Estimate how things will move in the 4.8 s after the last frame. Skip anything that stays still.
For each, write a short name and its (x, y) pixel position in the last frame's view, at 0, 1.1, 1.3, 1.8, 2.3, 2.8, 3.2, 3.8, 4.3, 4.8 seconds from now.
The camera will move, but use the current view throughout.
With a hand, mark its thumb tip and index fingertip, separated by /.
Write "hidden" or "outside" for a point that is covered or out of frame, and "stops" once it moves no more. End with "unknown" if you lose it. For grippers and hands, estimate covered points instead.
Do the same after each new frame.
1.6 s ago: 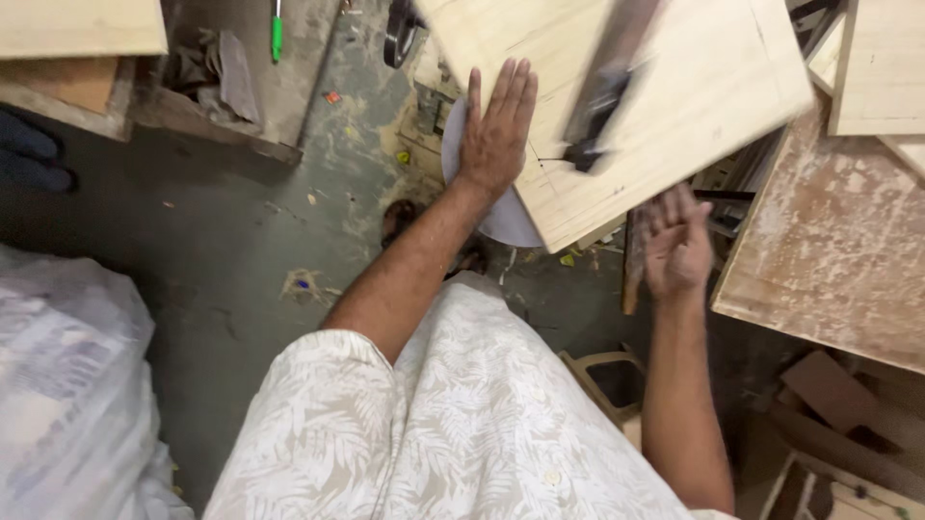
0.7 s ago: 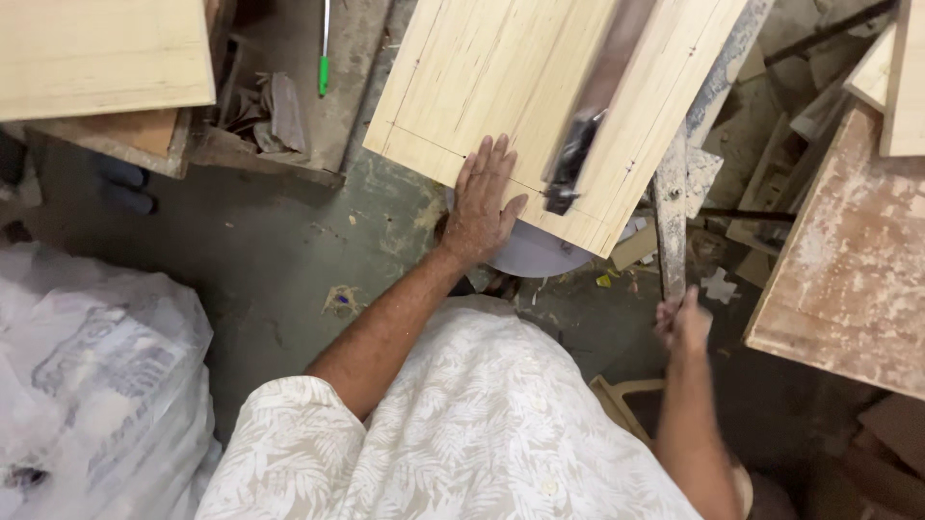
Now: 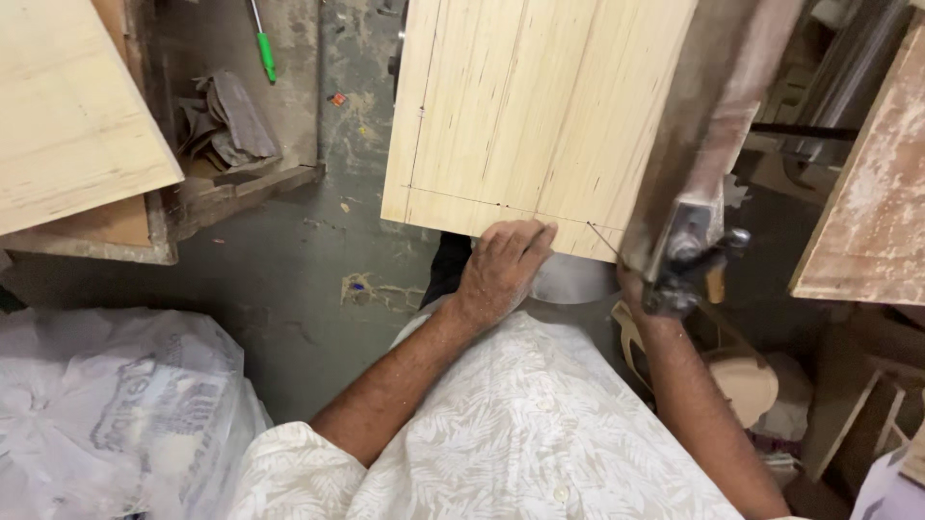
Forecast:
pencil-marked plywood board: (564, 87) (540, 79) (537, 75) (512, 77) (485, 92) (494, 88) (499, 105) (506, 111) (639, 116) (672, 109)
scroll saw arm with blade clamp: (723, 144) (723, 144) (642, 128) (633, 120) (600, 122) (620, 94) stops
left hand: (549, 257)/(553, 225) (531, 233)/(559, 202) (531, 233)/(558, 203) (533, 233)/(556, 206) (534, 262)/(551, 234) (535, 287)/(542, 266) (531, 287)/(548, 271) (418, 263)/(429, 249) (429, 173)/(444, 148) (545, 247)/(557, 240)
right hand: (631, 224)/(713, 202) (691, 226)/(651, 188) (587, 228)/(645, 173) (624, 197)/(657, 149) (583, 223)/(601, 175) (531, 357)/(535, 294) (491, 269)/(568, 201) (656, 110)/(671, 118) (771, 241)/(734, 197) (703, 260)/(693, 222)

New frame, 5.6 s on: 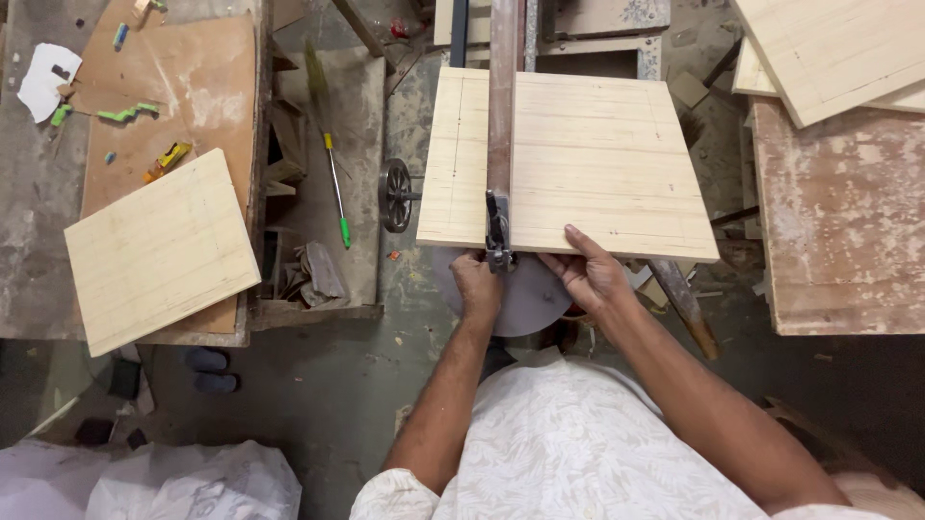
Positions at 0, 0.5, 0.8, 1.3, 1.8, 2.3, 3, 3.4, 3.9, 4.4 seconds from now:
pencil-marked plywood board: (561, 159) (563, 156) (570, 150) (569, 132) (549, 134) (549, 134) (549, 134) (549, 134) (549, 134) (581, 151)
paint-speckled wooden lever: (679, 299) (679, 299) (679, 299) (679, 299) (679, 299) (679, 299) (679, 299) (679, 299) (693, 293) (708, 287)
scroll saw arm with blade clamp: (500, 137) (500, 137) (500, 137) (500, 137) (500, 137) (501, 118) (498, 122) (500, 127) (433, 121) (462, 112)
left hand: (495, 254)/(497, 251) (490, 238)/(484, 218) (495, 234)/(498, 221) (499, 235)/(499, 226) (502, 249)/(501, 235) (497, 231)/(502, 226) (498, 231)/(505, 224) (498, 226)/(505, 222) (497, 248)/(503, 215) (511, 251)/(491, 209)
right hand: (569, 231)/(565, 224) (570, 237)/(560, 237) (656, 214)/(666, 217) (657, 201)/(694, 209) (481, 155)/(504, 117) (480, 161)/(525, 137) (475, 152)/(517, 134) (505, 183)/(517, 173) (481, 134)/(528, 76) (698, 308)/(712, 307)

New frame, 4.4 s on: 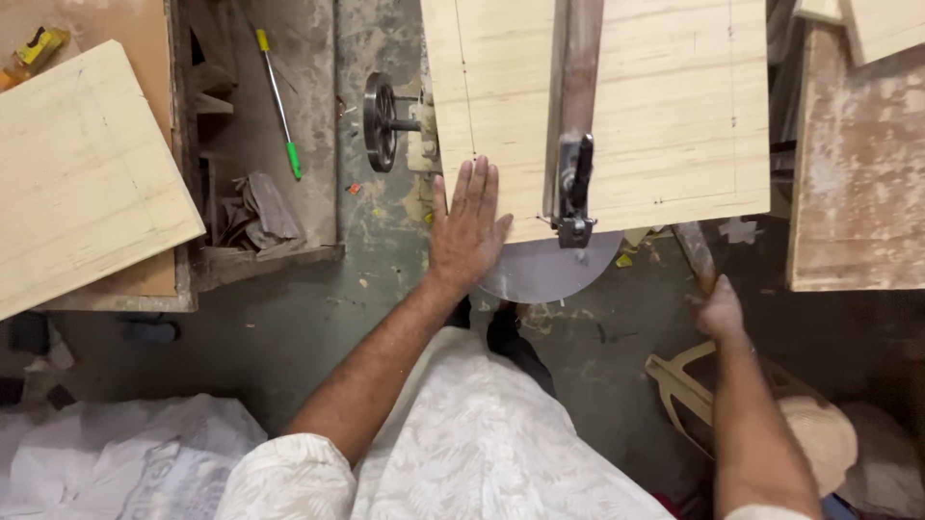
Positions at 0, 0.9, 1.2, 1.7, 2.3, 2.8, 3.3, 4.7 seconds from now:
pencil-marked plywood board: (596, 94) (396, 63) (399, 71) (402, 80) (406, 93) (403, 100) (407, 105) (409, 109)
paint-speckled wooden lever: (694, 248) (642, 145) stops
left hand: (509, 217)/(490, 166) (529, 260)/(511, 209) (514, 278)/(515, 256) (444, 216)/(431, 200) stops
right hand: (687, 274)/(700, 273) (522, 172)/(535, 132) (529, 177)/(539, 136) (536, 181)/(544, 140) stops

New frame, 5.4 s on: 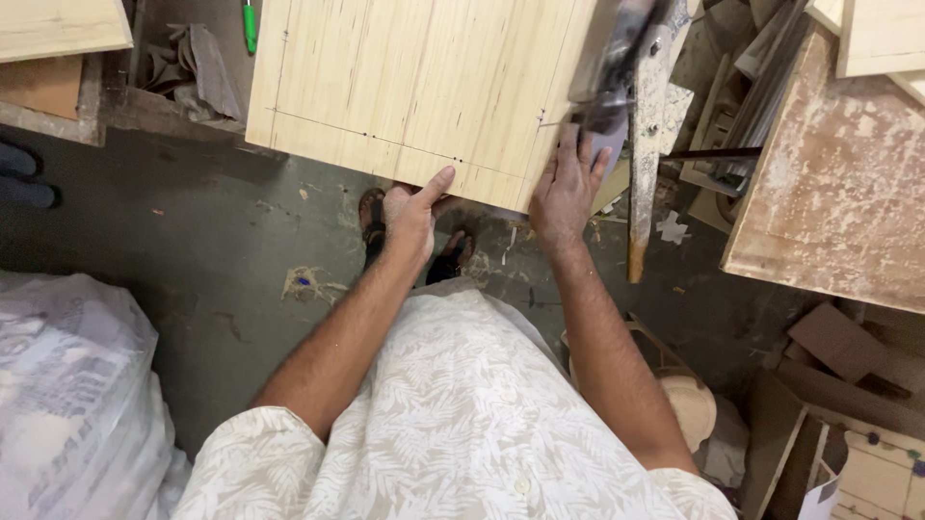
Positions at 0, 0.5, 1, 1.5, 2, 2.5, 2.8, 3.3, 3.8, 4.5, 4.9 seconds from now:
pencil-marked plywood board: (426, 58) (417, 51) (417, 42) (419, 50) (423, 61) (425, 54) (421, 48) (425, 46) (423, 49) (427, 79) (425, 81)
left hand: (446, 173)/(438, 160) (446, 174)/(439, 161) (447, 170)/(443, 162) (451, 169)/(447, 166) (452, 167)/(446, 162) (454, 162)/(447, 160) (454, 164)/(447, 163) (456, 160)/(449, 163) stops
right hand: (554, 152)/(569, 120) (552, 146)/(563, 123) (554, 142)/(568, 112) (556, 144)/(562, 122) (559, 144)/(575, 112) (560, 145)/(570, 122) (560, 143)/(563, 138) (564, 139)/(568, 124) (560, 133)/(571, 110) (570, 143)/(584, 116) (570, 140)/(585, 122)

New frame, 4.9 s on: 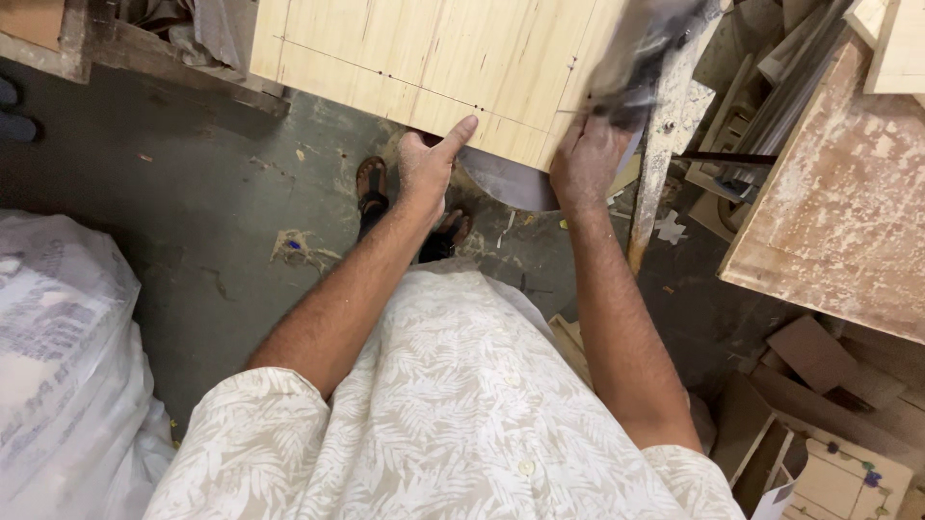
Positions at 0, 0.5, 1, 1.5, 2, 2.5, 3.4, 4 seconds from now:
pencil-marked plywood board: (437, 35) (435, 36) (434, 37) (438, 47) (444, 62) (445, 46) (447, 6) outside
left hand: (471, 123)/(457, 112) (473, 123)/(457, 114) (474, 121)/(458, 114) (475, 123)/(460, 116) (479, 129)/(461, 121) (478, 128)/(456, 115) (479, 116)/(463, 116) (385, 116)/(366, 123)
right hand: (579, 115)/(594, 99) (582, 106)/(619, 81) (581, 106)/(604, 78) (582, 116)/(618, 91) (591, 120)/(629, 108) (583, 134)/(599, 99) (586, 105)/(637, 76) (597, 87)/(599, 33)

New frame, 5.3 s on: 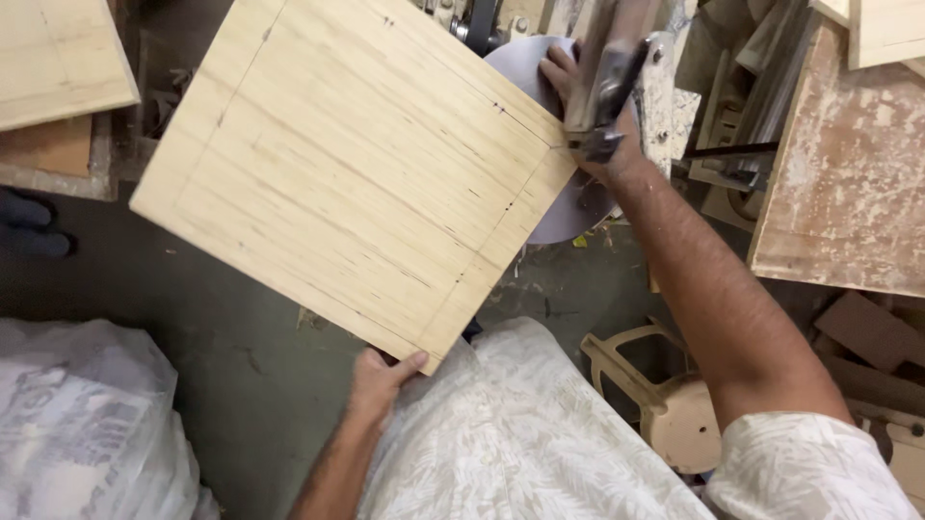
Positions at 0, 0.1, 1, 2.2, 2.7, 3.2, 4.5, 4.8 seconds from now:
pencil-marked plywood board: (361, 159) (367, 179) (359, 219) (361, 222) (355, 205) (352, 206) (360, 212) (363, 206)
left hand: (423, 355)/(416, 339) (443, 368)/(437, 351) (390, 353)/(379, 326) (395, 351)/(392, 328) (383, 339)/(377, 314) (387, 340)/(376, 315) (400, 349)/(385, 318) (399, 344)/(387, 314)
right hand: (563, 90)/(551, 64) (565, 83)/(547, 53) (541, 135)/(542, 112) (543, 131)/(537, 118) (548, 126)/(547, 95) (546, 126)/(540, 99) (547, 118)/(546, 82) (548, 110)/(544, 84)

